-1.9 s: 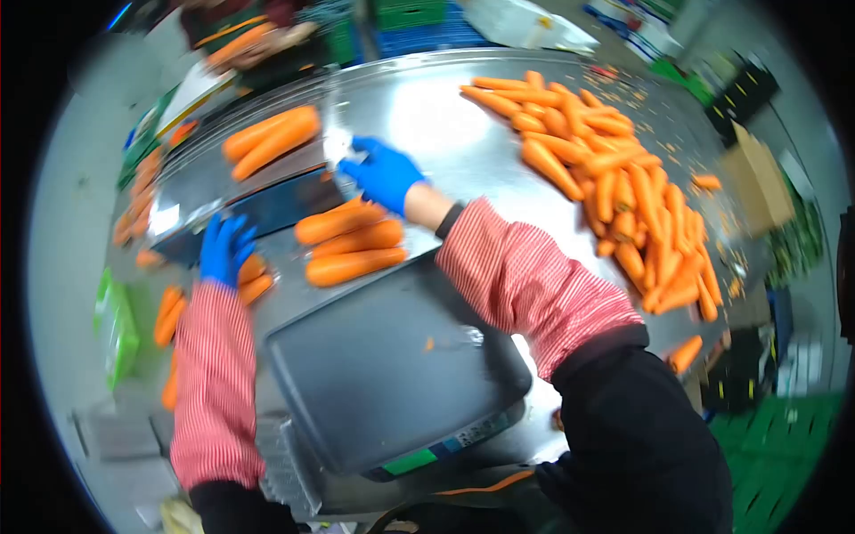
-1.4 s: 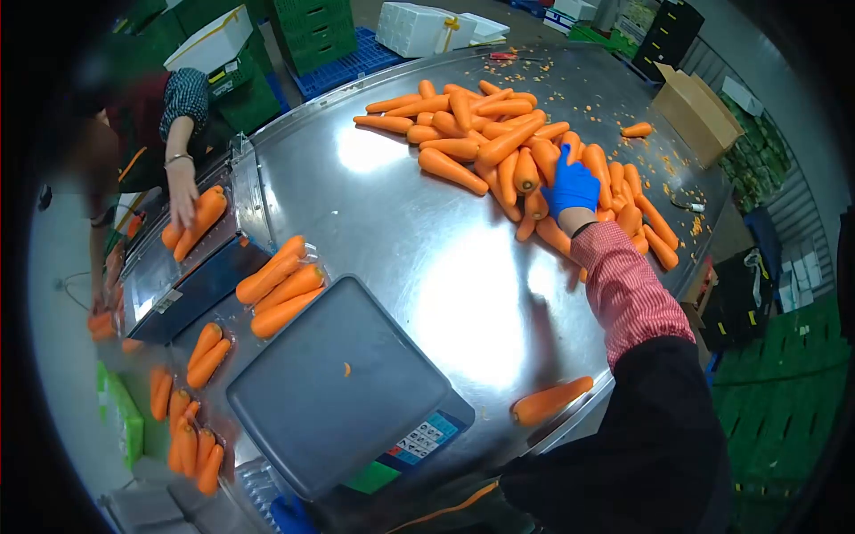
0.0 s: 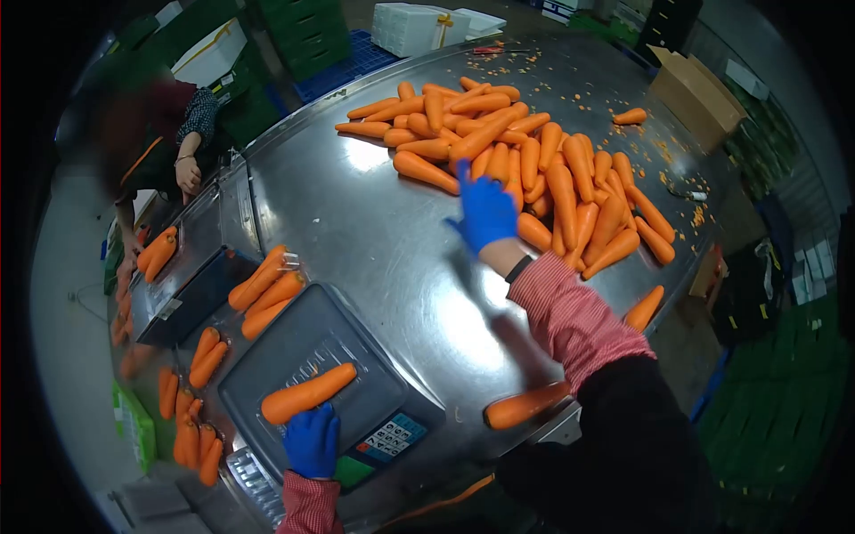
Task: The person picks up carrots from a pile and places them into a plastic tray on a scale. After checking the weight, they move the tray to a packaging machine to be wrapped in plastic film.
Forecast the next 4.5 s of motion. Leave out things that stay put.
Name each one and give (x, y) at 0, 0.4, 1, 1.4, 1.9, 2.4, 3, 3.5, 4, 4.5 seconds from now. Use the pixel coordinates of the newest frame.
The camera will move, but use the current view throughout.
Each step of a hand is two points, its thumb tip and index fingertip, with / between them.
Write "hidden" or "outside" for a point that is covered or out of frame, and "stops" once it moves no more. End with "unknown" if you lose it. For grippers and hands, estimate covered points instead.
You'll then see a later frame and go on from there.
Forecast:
large carrot: (309, 392) (309, 392) (309, 392) (309, 392) (317, 417) (205, 319) (168, 256) (168, 256) hidden hidden
large carrot: (497, 164) (479, 176) (295, 359) (307, 378) (308, 381) (198, 295) (165, 236) hidden hidden hidden
clear plastic tray: (310, 383) (309, 385) (299, 407) (295, 415) (302, 408) (197, 316) (165, 250) hidden hidden hidden
thick carrot: hidden hidden hidden hidden hidden hidden hidden (568, 185) (537, 229) (511, 264)
left hand: (335, 423)/(327, 408) (334, 424)/(328, 408) (279, 467)/(271, 459) (268, 469)/(262, 460) (290, 448)/(283, 444) (185, 349)/(188, 350) (198, 366)/(187, 352) (280, 489)/(280, 490) (273, 481)/(272, 486) (266, 480)/(270, 489)
right hand: (453, 218)/(469, 166) (479, 201)/(480, 159) (307, 346)/(306, 326) (332, 337)/(333, 310) (356, 362)/(356, 343) (242, 268)/(247, 265) (257, 263)/(262, 239) (550, 222)/(582, 193) (571, 254)/(588, 226) (579, 294)/(606, 262)

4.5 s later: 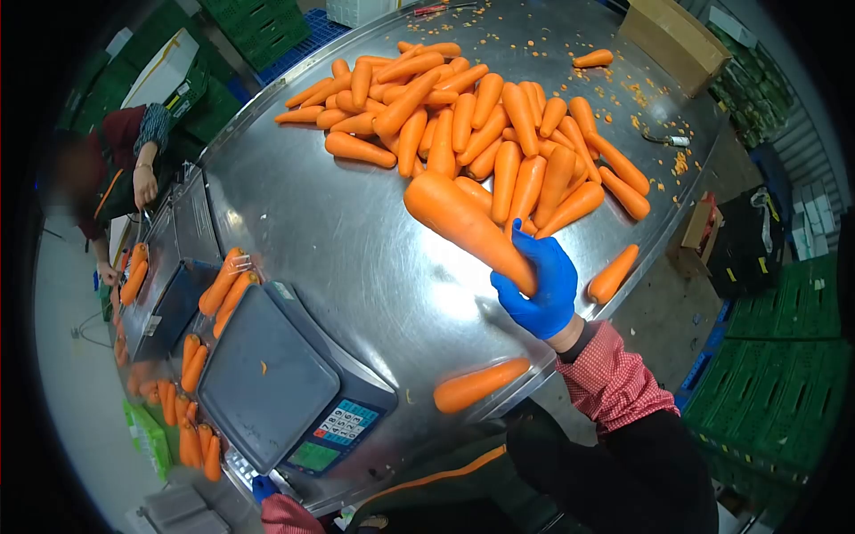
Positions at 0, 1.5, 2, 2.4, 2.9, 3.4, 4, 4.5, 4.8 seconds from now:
thick carrot: (468, 230) (631, 50) stops
large carrot: (526, 190) (522, 216) (420, 262) (262, 383) (278, 387) (278, 387) (278, 387) (224, 362) (167, 285)
large carrot: hidden hidden hidden hidden (419, 164) (242, 300) (253, 381) (205, 349) (160, 268)
clear plastic tray: (243, 467) (252, 467) (254, 478) (262, 383) (270, 382) (264, 386) (260, 394) (209, 365) (160, 287)
left hand: (260, 469)/(265, 477) (263, 468)/(265, 471) (212, 475)/(206, 467) (283, 411)/(277, 398) (277, 420)/(266, 401) (244, 451)/(229, 438) (251, 448)/(238, 437) (207, 400)/(202, 387) (158, 325)/(160, 320)
right hand: (495, 275)/(519, 236) (509, 238)/(499, 242) (424, 325)/(424, 303) (278, 384)/(258, 359) (408, 156)/(382, 148) (219, 340)/(209, 319) (254, 336)/(263, 316) (235, 323)/(239, 308) (182, 253)/(184, 242)

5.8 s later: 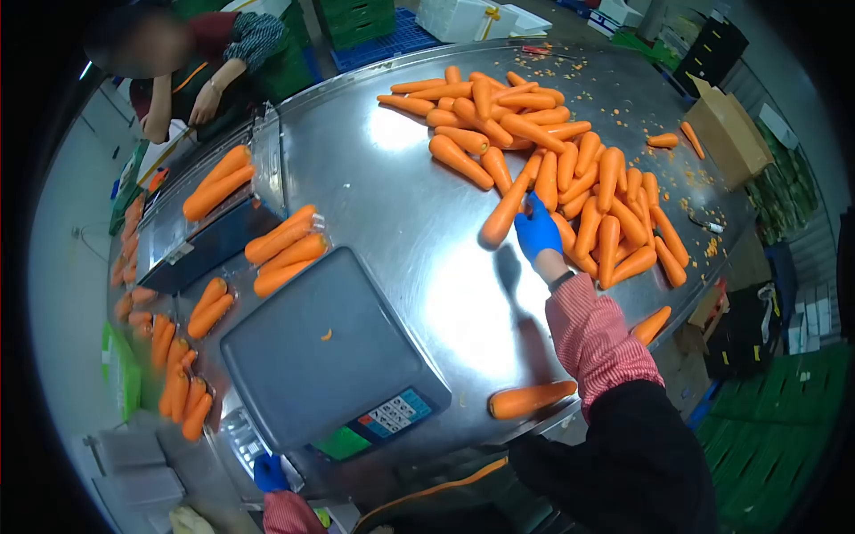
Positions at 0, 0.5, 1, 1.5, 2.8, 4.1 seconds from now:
large carrot: (506, 211) (499, 212) (321, 349) (315, 336) (309, 339) (182, 180)
large carrot: (461, 162) (441, 186) (433, 228) (421, 265) (310, 368) (174, 203)
clear plastic tray: (250, 445) (252, 451) (318, 358) (319, 352) (309, 360) (176, 196)
short carrot: (497, 170) (445, 155) (390, 166) stops
left hand: (274, 456)/(271, 461) (247, 457)/(249, 463) (341, 391)/(342, 381) (330, 400)/(324, 380) (286, 395)/(278, 382) (237, 426)/(227, 419)
right hand: (509, 215)/(534, 196) (480, 219)/(508, 209) (362, 356)/(317, 316) (434, 281)/(435, 249) (372, 336)/(383, 300) (498, 186)/(516, 156)

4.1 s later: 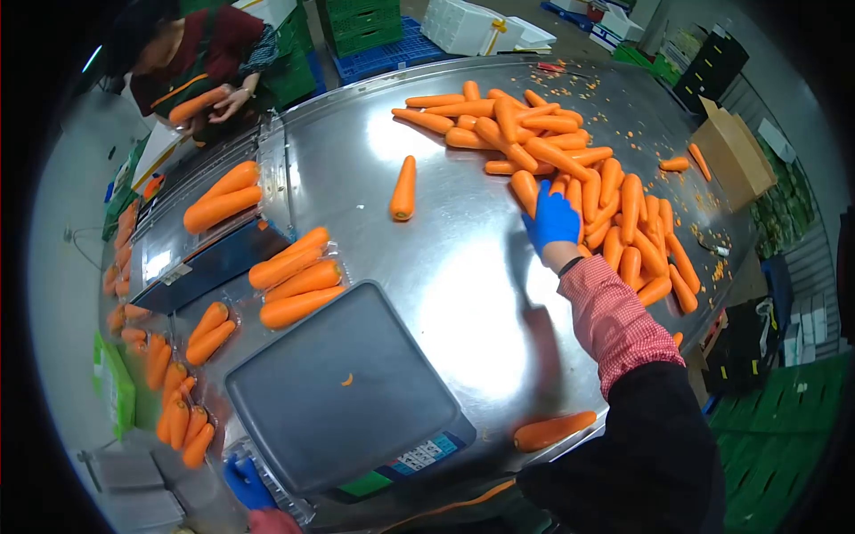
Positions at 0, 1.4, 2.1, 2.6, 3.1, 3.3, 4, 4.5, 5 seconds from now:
long carrot: (557, 191) (436, 345) (345, 373) (345, 373) (345, 373) (345, 373) (329, 371) (306, 390) (340, 427)
large carrot: (526, 192) (526, 192) (527, 196) (471, 292) (438, 446) (378, 458) (344, 399) (353, 397) (353, 397)
clear plastic tray: (265, 478) (305, 409) (340, 382) (343, 375) (343, 375) (343, 375) (347, 372) (345, 384) (340, 381)
left hand: (245, 462)/(233, 454) (328, 448)/(324, 435) (354, 437)/(346, 418) (371, 447)/(365, 425) (414, 457)/(411, 416) (370, 472)/(334, 437) (311, 433)/(274, 409) (296, 423)/(261, 396) (318, 437)/(295, 398)
right hand: (527, 217)/(547, 185) (490, 377)/(469, 325) (524, 227)/(544, 201) (514, 325)/(501, 285) (468, 460)/(439, 431) (406, 453)/(390, 436) (367, 366)/(365, 322) (362, 380)/(321, 348) (401, 431)/(384, 379)

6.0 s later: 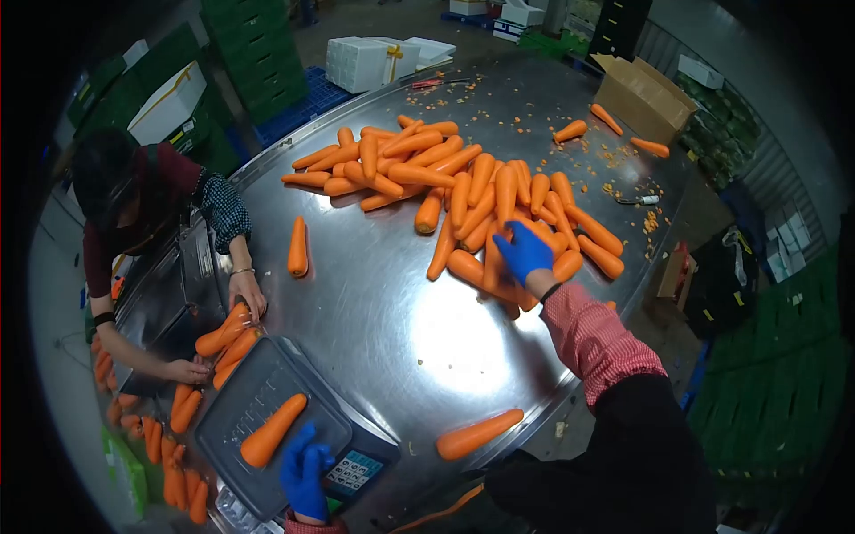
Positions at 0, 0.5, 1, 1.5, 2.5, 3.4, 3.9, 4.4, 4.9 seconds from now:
large carrot: (274, 430) (274, 430) (274, 430) (274, 430) (262, 440) (270, 440) (193, 347) (161, 295) (161, 295)
large carrot: (505, 198) (431, 219) (233, 432) (234, 441) (241, 425) (242, 432) (174, 336) (153, 282) (153, 282)
clear plastic tray: (266, 418) (266, 418) (266, 418) (266, 418) (257, 431) (263, 431) (189, 345) (159, 292) (159, 292)
left hand: (312, 452)/(309, 433) (328, 463)/(319, 444) (312, 498)/(301, 480) (245, 448)/(222, 425) (216, 464)/(229, 452) (251, 473)/(234, 456) (177, 393)/(176, 383) (163, 371)/(163, 364) (281, 525)/(277, 524)
right hand: (495, 242)/(510, 227) (443, 249)/(450, 223) (267, 407)/(238, 394) (277, 402)/(267, 389) (270, 404)/(248, 386) (290, 402)/(295, 389) (207, 307)/(211, 304) (235, 316)/(235, 286) (450, 226)/(467, 200)

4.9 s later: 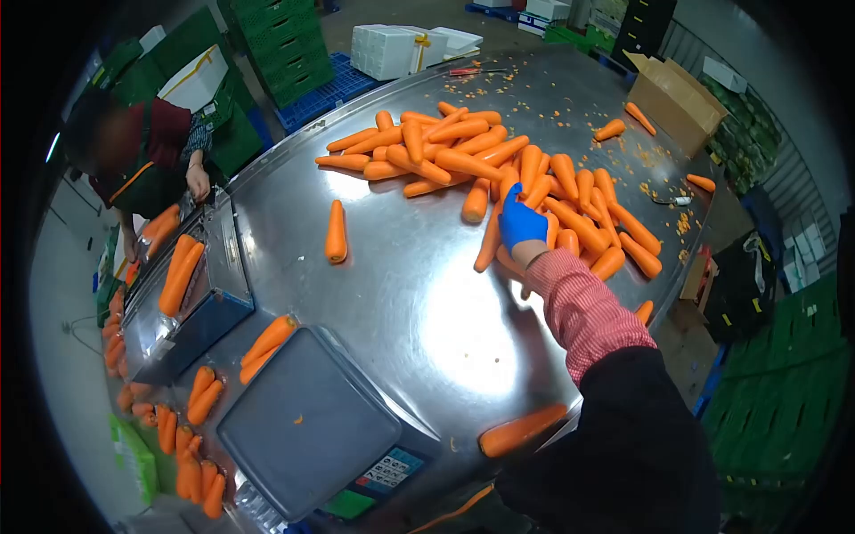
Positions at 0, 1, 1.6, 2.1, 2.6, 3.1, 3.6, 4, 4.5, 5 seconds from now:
large carrot: (509, 188) (456, 305) (315, 427) (315, 427) (315, 427) (315, 427) (262, 393) (187, 305) (182, 299) (182, 299)
large carrot: hidden hidden hidden (538, 239) (294, 387) (316, 394) (255, 367) (184, 284) (182, 274) (182, 274)
clear plastic tray: (261, 507) (274, 525) (312, 412) (306, 423) (301, 433) (301, 433) (251, 392) (184, 303) (183, 292) (183, 292)
left hand: (304, 521)/(299, 520) outside (326, 459)/(320, 450) (314, 475)/(306, 468) (318, 506)/(312, 503) (290, 483)/(285, 473) (245, 425)/(242, 413) (176, 339)/(180, 336) (224, 485)/(215, 476) (289, 522)/(292, 526)
right hand: (501, 216)/(518, 190) (486, 340)/(468, 345) (394, 350)/(377, 330) (521, 263)/(515, 241) (286, 423)/(270, 400) (370, 364)/(374, 337) (314, 341)/(311, 332) (218, 272)/(227, 261) (404, 307)/(402, 270) (524, 294)/(530, 291)

